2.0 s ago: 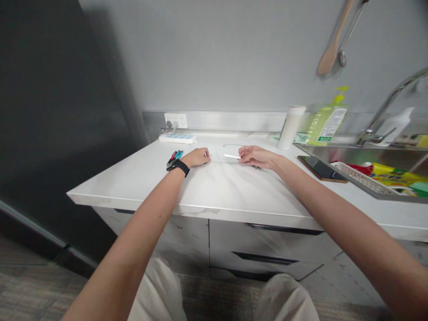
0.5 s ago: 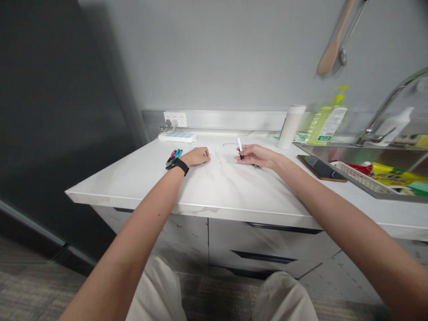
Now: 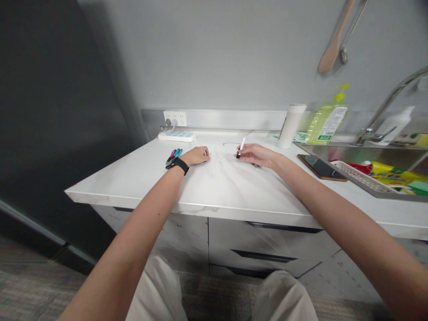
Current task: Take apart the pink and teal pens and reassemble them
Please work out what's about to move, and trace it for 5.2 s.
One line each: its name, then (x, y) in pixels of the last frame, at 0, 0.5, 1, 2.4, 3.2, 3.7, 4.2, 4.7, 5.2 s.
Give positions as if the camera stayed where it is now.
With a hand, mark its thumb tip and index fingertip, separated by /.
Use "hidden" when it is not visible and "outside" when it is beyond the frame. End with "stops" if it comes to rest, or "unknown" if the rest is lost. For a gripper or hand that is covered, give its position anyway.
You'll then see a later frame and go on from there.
white pen barrel with black end: (241, 148) (241, 148) (240, 150) (232, 153) (231, 151) (231, 151) (238, 144) (231, 150) (237, 142)
left hand: (208, 159)/(208, 157) (208, 159)/(208, 157) (209, 159)/(208, 157) (223, 155)/(224, 153) (227, 163)/(226, 161) (225, 164)/(224, 163) (213, 149)/(213, 148) (225, 161)/(225, 157) (224, 160)/(223, 157)
right hand: (239, 154)/(239, 150) (239, 154)/(239, 148) (238, 153)/(237, 150) (236, 155)/(235, 151) (234, 154)/(232, 143) (233, 153)/(231, 144) (234, 143)/(233, 140) (230, 143)/(235, 139) (237, 137)/(239, 132)

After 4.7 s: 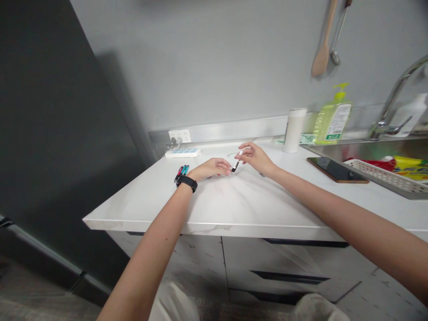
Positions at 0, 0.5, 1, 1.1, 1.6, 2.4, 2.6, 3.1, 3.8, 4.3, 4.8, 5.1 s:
white pen barrel with black end: (237, 162) (242, 153) (233, 165) (232, 166) (230, 168) (230, 164) (230, 164) (231, 165) (231, 166) (230, 167) (242, 160) (244, 162)
left hand: (232, 174)/(232, 169) (231, 173)/(230, 170) (228, 172)/(227, 170) (227, 172)/(224, 169) (223, 170)/(219, 165) (222, 167)/(219, 161) (223, 166)/(220, 161) (223, 166)/(219, 161) (224, 169)/(220, 163) (225, 168)/(219, 163) (211, 168)/(207, 162) (214, 173)/(209, 168)
right hand: (235, 156)/(240, 150) (241, 149)/(242, 144) (232, 159)/(239, 158) (231, 162)/(240, 162) (234, 168)/(237, 166) (235, 165)/(240, 162) (235, 164)/(239, 161) (234, 165)/(240, 161) (234, 166)/(239, 162) (235, 166)/(239, 162) (243, 158)/(240, 155) (246, 160)/(238, 153)

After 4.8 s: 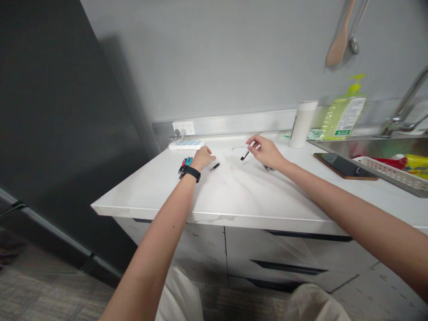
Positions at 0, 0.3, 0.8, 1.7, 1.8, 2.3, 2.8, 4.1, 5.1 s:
white pen barrel with black end: (247, 153) (249, 156) (238, 165) stops
black pen grip section: (215, 167) (215, 166) (218, 161) (230, 160) (227, 160) (229, 163) (231, 163) (226, 164) (220, 167)
thin white pen refill: hidden hidden (227, 153) (247, 148) (248, 149) (248, 151) (248, 150) (243, 163) (242, 171)
left hand: (215, 160)/(211, 154) (217, 166)/(213, 160) (221, 162)/(219, 158) (231, 162)/(232, 161) (228, 161)/(229, 161) (228, 164)/(227, 163) (228, 164)/(229, 165) (225, 168)/(230, 167) (220, 166)/(218, 164)
right hand: (248, 151)/(245, 148) (250, 153)/(243, 146) (245, 165)/(242, 164) (246, 149)/(246, 150) (247, 150)/(246, 151) (245, 153)/(245, 153) (246, 149)/(245, 150) (241, 165)/(238, 165) (243, 165)/(240, 165)

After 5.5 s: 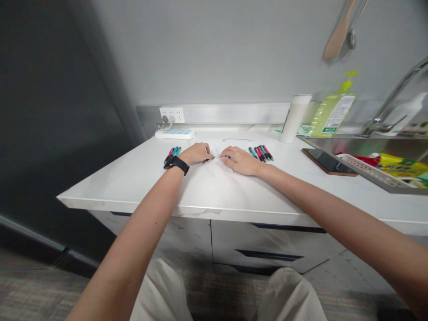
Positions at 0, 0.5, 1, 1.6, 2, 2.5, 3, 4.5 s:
black pen grip section: (208, 160) (209, 161) (206, 160) (209, 154) (211, 148) (215, 148) (219, 145) (216, 149)
left hand: (211, 157)/(209, 156) (211, 160)/(212, 159) (209, 157)/(210, 156) (215, 161)/(212, 160) (217, 154)/(216, 157) (220, 155)/(223, 155) (220, 150)/(222, 143) (220, 148)/(218, 143)
right hand: (223, 160)/(219, 160) (224, 157)/(221, 160) (231, 158)/(228, 159) (230, 159)/(227, 160) (228, 157)/(225, 156) (227, 154)/(224, 155) (231, 145)/(228, 147) (231, 162)/(232, 163)

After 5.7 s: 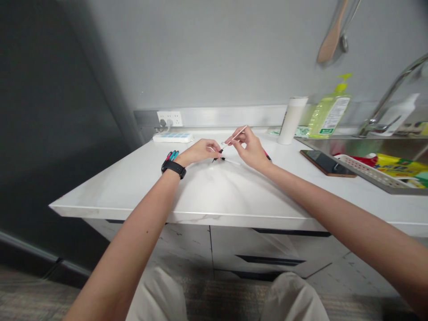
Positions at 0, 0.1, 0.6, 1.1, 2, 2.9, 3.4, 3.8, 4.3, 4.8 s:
white pen barrel with black end: (229, 161) (229, 161) (229, 161) (229, 161) hidden (228, 160) (231, 150) (234, 149) (230, 149) (227, 151)
black pen grip section: (217, 155) (218, 155) (219, 155) (219, 157) (220, 161) (201, 165) stops
thin white pen refill: (236, 136) (235, 137) (233, 139) (227, 144) (224, 148) (207, 157) hidden hidden hidden hidden
left hand: (223, 157)/(220, 153) (223, 158)/(221, 154) (224, 157)/(222, 152) (224, 159)/(222, 154) (226, 157)/(223, 151) (205, 162)/(203, 163) (215, 167)/(215, 165) (221, 155)/(220, 154) (216, 144)/(214, 144) (217, 146)/(217, 145)
right hand: (230, 140)/(230, 133) (229, 141)/(229, 135) (229, 141)/(228, 130) (229, 141)/(224, 130) (222, 155)/(220, 136) (232, 162)/(227, 160) (230, 153)/(229, 151) (232, 151)/(233, 150) (228, 152)/(234, 151) (226, 155)/(227, 152)

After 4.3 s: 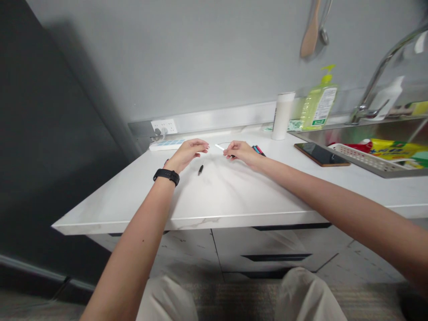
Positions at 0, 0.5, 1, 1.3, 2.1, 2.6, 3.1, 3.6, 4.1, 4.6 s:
black pen grip section: (201, 169) (201, 169) (201, 169) (201, 169) (201, 161) (203, 150) (203, 151) (202, 150) (202, 150) (212, 150)
thin white pen refill: hidden hidden hidden hidden (210, 152) (202, 136) (208, 140) (212, 144) (213, 150) hidden
left hand: (210, 148)/(208, 147) (210, 149)/(211, 148) (213, 146)/(215, 147) (212, 149)/(214, 146) (206, 161)/(206, 160) (206, 148)/(203, 146) (207, 152)/(207, 150) (208, 154)/(208, 151) (206, 153)/(209, 151) (210, 152)/(206, 151)
right hand: (223, 154)/(228, 152) (220, 157)/(222, 154) (220, 154)/(218, 155) (223, 152)/(221, 153) (225, 149)/(224, 150) (226, 148)/(225, 149) (226, 148)/(226, 148) (227, 150)/(225, 149) (227, 154)/(225, 152) (229, 149)/(230, 141)

